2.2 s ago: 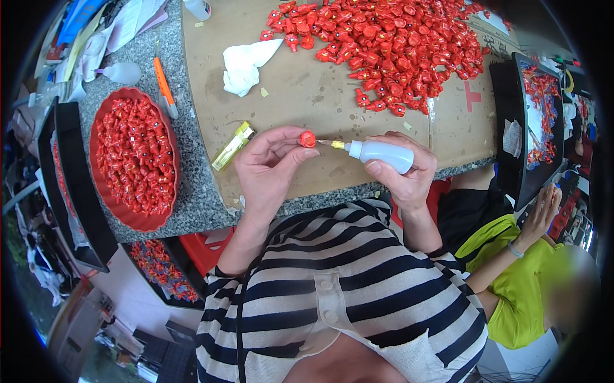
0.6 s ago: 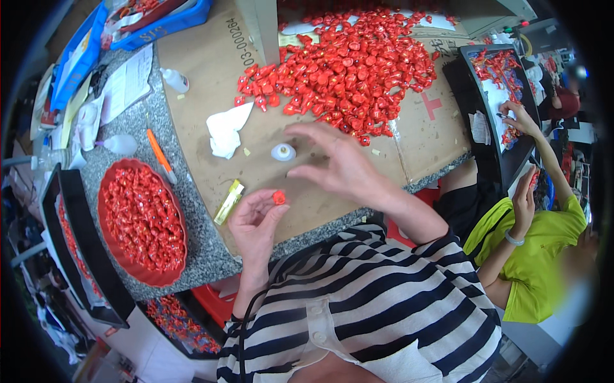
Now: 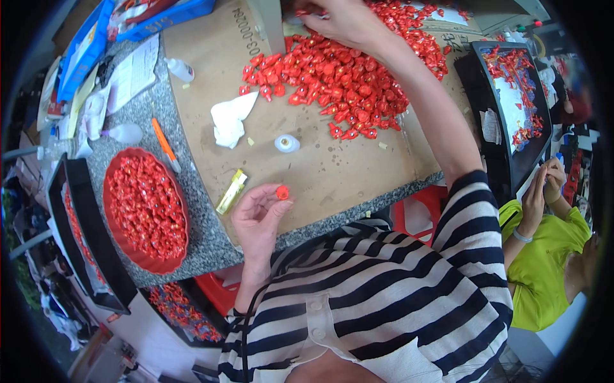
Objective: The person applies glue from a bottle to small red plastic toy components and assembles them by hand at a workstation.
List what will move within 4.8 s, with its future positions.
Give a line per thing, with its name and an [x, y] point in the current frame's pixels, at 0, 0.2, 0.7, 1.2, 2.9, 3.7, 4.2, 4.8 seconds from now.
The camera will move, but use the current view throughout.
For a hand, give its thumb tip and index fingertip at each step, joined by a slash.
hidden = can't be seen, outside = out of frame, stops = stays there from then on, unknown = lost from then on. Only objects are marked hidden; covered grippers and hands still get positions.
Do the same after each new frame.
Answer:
red plastic toy body: [283, 192] [297, 191] [313, 198] [318, 197] [308, 196] [315, 200] stops
red plastic toy head: [301, 13] [329, 119] [322, 192] [325, 190] [318, 191] [323, 203] stops
left hand: [286, 200]/[277, 186] [299, 200]/[289, 184] [318, 206]/[310, 188] [318, 203]/[313, 189] [314, 201]/[310, 188] [310, 207]/[311, 203] [313, 212]/[314, 209] [313, 214]/[314, 209]
right hand: [305, 15]/[297, 5] [335, 123]/[328, 108] [330, 195]/[319, 181] [332, 197]/[320, 181] [325, 193]/[318, 182] [330, 209]/[326, 197] stops

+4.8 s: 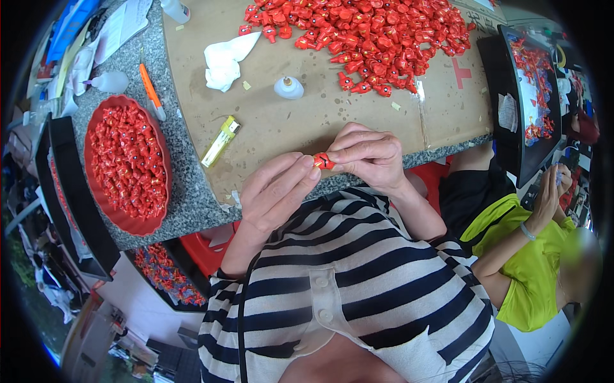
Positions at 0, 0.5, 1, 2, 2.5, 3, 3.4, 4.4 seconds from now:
translucent glue bottle with yellow nozzle: [289, 88] [289, 88] [289, 88] [289, 88] [289, 88] [309, 93] [354, 141] hidden
red plastic toy body: [319, 160] [316, 155] [312, 151] [313, 147] [304, 148] [278, 146] [279, 135] [281, 135]
red plastic toy head: [328, 163] [328, 156] [324, 151] [321, 144] [311, 140] [280, 134] [281, 123] [281, 124]
left hand: [313, 173]/[314, 166] [316, 169]/[313, 159] [312, 161]/[304, 146] [307, 157]/[307, 140] [306, 160]/[305, 133] [285, 157]/[275, 129] [287, 145]/[276, 121] [290, 144]/[277, 120]
right hand: [335, 173]/[331, 159] [334, 169]/[331, 150] [331, 161]/[327, 145] [331, 148]/[325, 138] [325, 136]/[318, 118] [299, 111]/[302, 80] [337, 152]/[342, 120] unknown

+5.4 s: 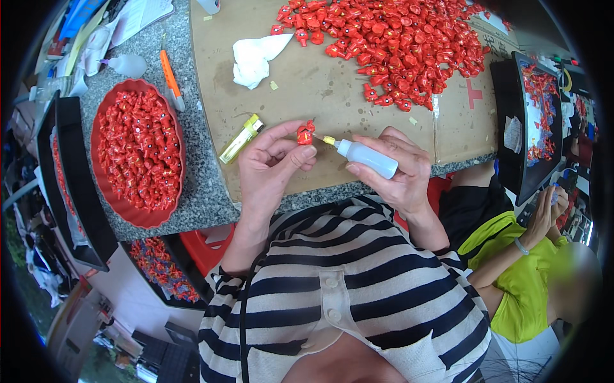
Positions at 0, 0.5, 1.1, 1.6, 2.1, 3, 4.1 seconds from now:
translucent glue bottle with yellow nozzle: [368, 158] [373, 159] [374, 154] [329, 107] [326, 112] stops
crumpled white tissue: [255, 59] [255, 59] [255, 59] [255, 59] [255, 59] [261, 145] [236, 81]
red plastic toy body: [304, 138] [303, 138] [303, 138] [294, 146] [274, 154] [243, 160] [314, 163]
red plastic toy head: [307, 127] [307, 127] [307, 127] [296, 135] [277, 143] hidden [325, 163]
left hand: [309, 147]/[301, 121] [307, 146]/[301, 122] [306, 147]/[299, 123] [300, 154]/[292, 134] [280, 161]/[273, 140] [252, 167]/[238, 146] [305, 173]/[303, 160]
right hand: [351, 168]/[359, 137] [355, 166]/[363, 136] [354, 163]/[362, 134] [330, 121]/[332, 96] [335, 59]/[325, 30] [250, 153]/[251, 133] [336, 171]/[328, 153]

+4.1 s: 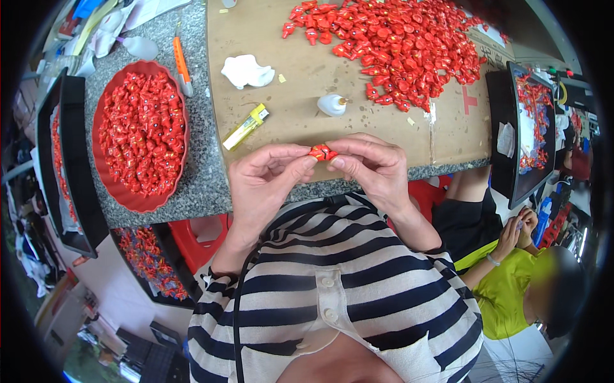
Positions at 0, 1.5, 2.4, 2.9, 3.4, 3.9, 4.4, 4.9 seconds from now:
crumpled white tissue: [246, 71] [246, 71] [246, 71] [253, 141] [240, 81] stops
red plastic toy body: [317, 153] [316, 161] [257, 152] [243, 155] [251, 153] [273, 153] [285, 153] [290, 153]
red plastic toy head: [327, 153] [322, 163] [267, 149] [264, 150] [261, 150] [283, 152] [296, 153] [300, 153]
left hand: [307, 162]/[306, 149] [307, 168]/[308, 159] [252, 164]/[248, 152] [242, 164]/[238, 153] [245, 165]/[242, 152] [265, 166]/[262, 153] [279, 167]/[275, 153] [282, 165]/[280, 154]
right hand: [337, 162]/[330, 144] [330, 169]/[327, 156] [275, 110]/[265, 90] [264, 153]/[256, 126] [263, 128]/[270, 107] [292, 156]/[290, 146] [305, 157]/[304, 151] [310, 159]/[308, 150]

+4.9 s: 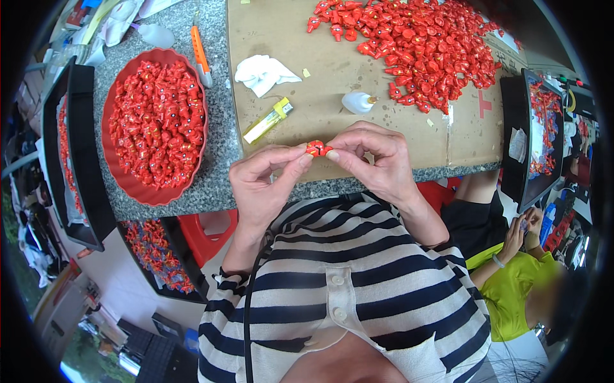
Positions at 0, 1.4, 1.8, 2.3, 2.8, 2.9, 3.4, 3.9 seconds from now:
translucent glue bottle with yellow nozzle: [357, 102] [357, 102] [357, 102] [357, 102] [357, 102] [363, 101] [425, 118] [392, 130]
red plastic toy body: [314, 148] [330, 147] [340, 151] [338, 151] hidden hidden hidden hidden
red plastic toy body: hidden hidden hidden hidden hidden hidden [360, 82] [354, 143]
left hand: [305, 161]/[303, 149] [315, 167]/[313, 147] [320, 161]/[320, 149] [317, 152]/[320, 148] [184, 107]/[168, 94] [299, 71]/[299, 58] [364, 87]/[358, 76] [354, 151]/[357, 125]
right hand: [334, 156]/[332, 146] [344, 153]/[342, 149] [351, 151]/[349, 144] [348, 153]/[345, 145] [356, 119]/[369, 95] [349, 116]/[358, 91] [397, 124]/[409, 105] [363, 131]/[380, 112]

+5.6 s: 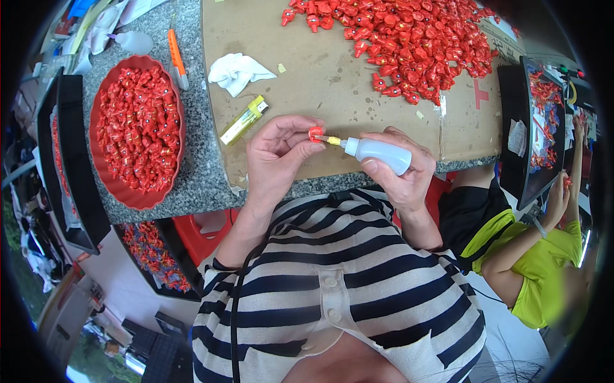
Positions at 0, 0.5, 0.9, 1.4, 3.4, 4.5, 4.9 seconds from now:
translucent glue bottle with yellow nozzle: [379, 154] [380, 153] [382, 155] [386, 155] hidden [387, 151] [388, 127]

